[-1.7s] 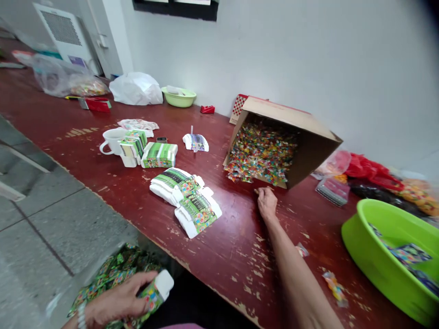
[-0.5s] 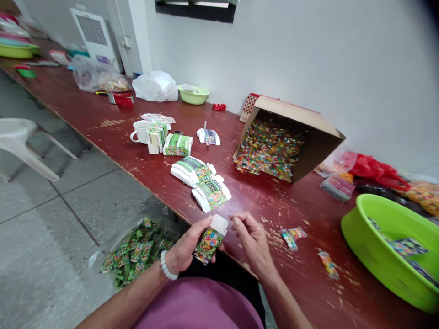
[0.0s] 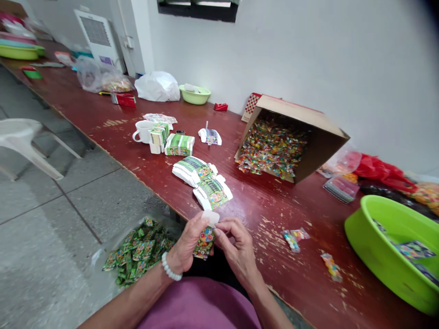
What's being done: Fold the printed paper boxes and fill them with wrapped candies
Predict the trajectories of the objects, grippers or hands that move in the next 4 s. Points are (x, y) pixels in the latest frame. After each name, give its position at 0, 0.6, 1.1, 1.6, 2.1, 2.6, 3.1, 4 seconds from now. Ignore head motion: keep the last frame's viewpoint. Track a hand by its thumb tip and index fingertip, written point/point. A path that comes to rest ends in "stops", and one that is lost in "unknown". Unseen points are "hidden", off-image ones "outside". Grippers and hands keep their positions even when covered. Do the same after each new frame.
green printed paper box: (205, 239) (204, 241) (207, 243) (207, 243) (203, 241) (196, 239) hidden hidden
left hand: (213, 218)/(216, 220) (211, 217)/(220, 216) (211, 214)/(224, 221) (215, 222)/(224, 219) (210, 223)/(218, 219) (201, 217)/(210, 218) (153, 228)/(151, 219) (185, 213)/(188, 204)
right hand: (217, 231)/(215, 232) (215, 231)/(214, 232) (214, 228)/(217, 230) (216, 229)/(214, 232) (196, 259)/(205, 230) (189, 254)/(194, 218) (219, 200)/(231, 191) (231, 195)/(232, 196)

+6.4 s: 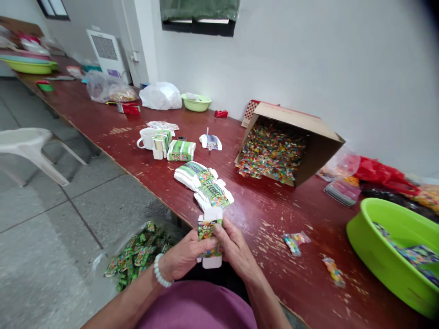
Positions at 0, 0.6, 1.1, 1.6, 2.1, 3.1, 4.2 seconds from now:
green printed paper box: (210, 238) (211, 230) (204, 236) (206, 235) (214, 233) (206, 247) (209, 244)
left hand: (221, 238)/(229, 235) (223, 236)/(224, 221) (220, 241)/(221, 245) (225, 237)/(221, 239) (214, 230)/(205, 211) (209, 219)/(220, 223) (213, 216)/(225, 229)
right hand: (215, 226)/(207, 221) (201, 236)/(204, 221) (211, 235)/(208, 210) (213, 228)/(204, 224) (219, 222)/(223, 209) (218, 230)/(213, 231) (216, 224)/(214, 227)

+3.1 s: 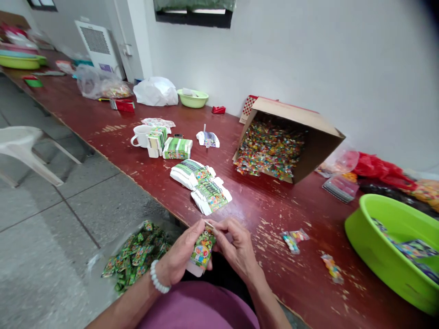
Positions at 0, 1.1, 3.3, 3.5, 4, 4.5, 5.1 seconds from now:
green printed paper box: (202, 249) (206, 245) (176, 242) (181, 239) (200, 237) (213, 245) (207, 244)
clear packet of colorful candies: hidden hidden hidden (248, 204) (243, 207) (222, 226) hidden
left hand: (206, 220)/(217, 224) (210, 217)/(222, 229) (175, 237)/(185, 231) (183, 236)/(190, 227) (204, 238)/(208, 229) (217, 252)/(225, 233) (209, 221)/(220, 232)

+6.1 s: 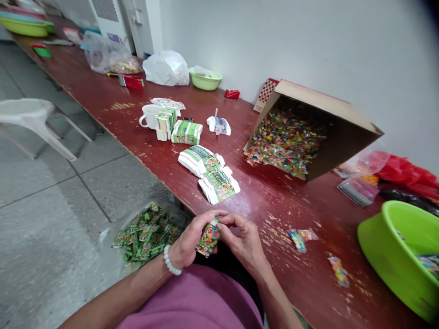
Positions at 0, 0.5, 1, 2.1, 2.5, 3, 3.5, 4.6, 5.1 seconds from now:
green printed paper box: hidden hidden hidden hidden hidden hidden (216, 182) (223, 223) (226, 216)
green printed paper box: hidden hidden hidden (223, 191) (226, 193) (227, 196) (233, 203) stops
left hand: (216, 214)/(227, 214) (217, 213)/(226, 215) (209, 212)/(216, 223) (182, 195)/(187, 193) (191, 189)/(196, 186) (225, 186)/(219, 195) (210, 178)/(211, 186) (246, 235)/(243, 233) (231, 215)/(223, 195)
right hand: (220, 224)/(218, 227) (217, 232)/(214, 229) (194, 250)/(203, 216) (225, 190)/(238, 182) (242, 187)/(244, 187) (244, 191)/(245, 190) (247, 191)/(249, 184) (237, 215)/(230, 204) (236, 205)/(241, 198)

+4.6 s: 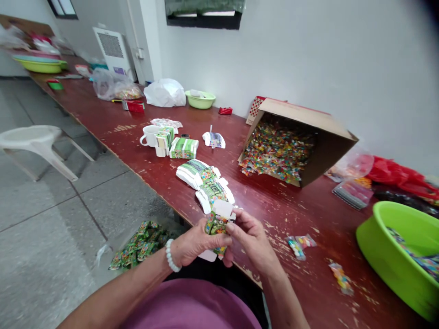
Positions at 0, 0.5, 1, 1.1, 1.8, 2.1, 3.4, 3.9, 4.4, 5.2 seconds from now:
green printed paper box: (217, 230) (221, 225) (214, 236) (214, 238) (215, 241) (212, 242) (206, 239) (187, 249) (173, 245) (219, 235)
clear packet of colorful candies: hidden hidden hidden hidden hidden hidden hidden hidden (253, 171) (229, 221)
left hand: (237, 240)/(236, 240) (225, 223)/(217, 205) (221, 221)/(221, 220) (222, 222)/(218, 216) (220, 214)/(234, 222) (221, 217)/(232, 221) (215, 217)/(223, 219) (192, 237)/(193, 233) (168, 246)/(173, 244) (226, 239)/(234, 219)
right hand: (228, 221)/(222, 212) (229, 213)/(235, 207) (225, 221)/(227, 213) (224, 222)/(225, 219) (222, 220)/(222, 223) (222, 222)/(222, 227) (215, 228)/(212, 228) (242, 177)/(242, 169) (249, 181)/(248, 175) (236, 219)/(237, 213)

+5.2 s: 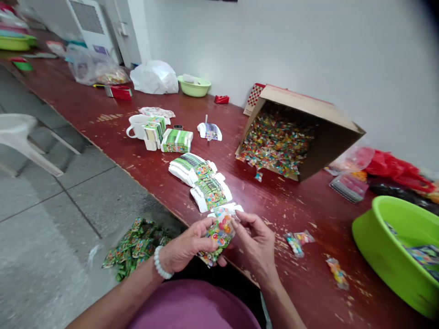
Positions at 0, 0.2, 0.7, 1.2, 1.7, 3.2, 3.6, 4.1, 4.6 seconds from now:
green printed paper box: (216, 241) (215, 244) (207, 243) (205, 243) (203, 247) (161, 243) hidden hidden hidden
green printed paper box: (227, 211) (227, 211) (227, 211) (227, 211) (227, 211) (220, 219) (225, 222) (220, 231) (210, 247)
left hand: (224, 246)/(232, 222) (222, 251)/(232, 227) (212, 222)/(222, 222) (213, 221)/(220, 217) (211, 221)/(222, 217) (164, 224)/(169, 219) (165, 225)/(167, 214) (206, 231)/(206, 226) (211, 247)/(209, 241)
right hand: (234, 222)/(236, 215) (239, 222)/(241, 215) (226, 237)/(223, 226) (217, 235)/(220, 226) (216, 235)/(215, 236) (207, 232)/(219, 206) (225, 224)/(239, 210) (223, 233)/(229, 218) (226, 231)/(227, 227)

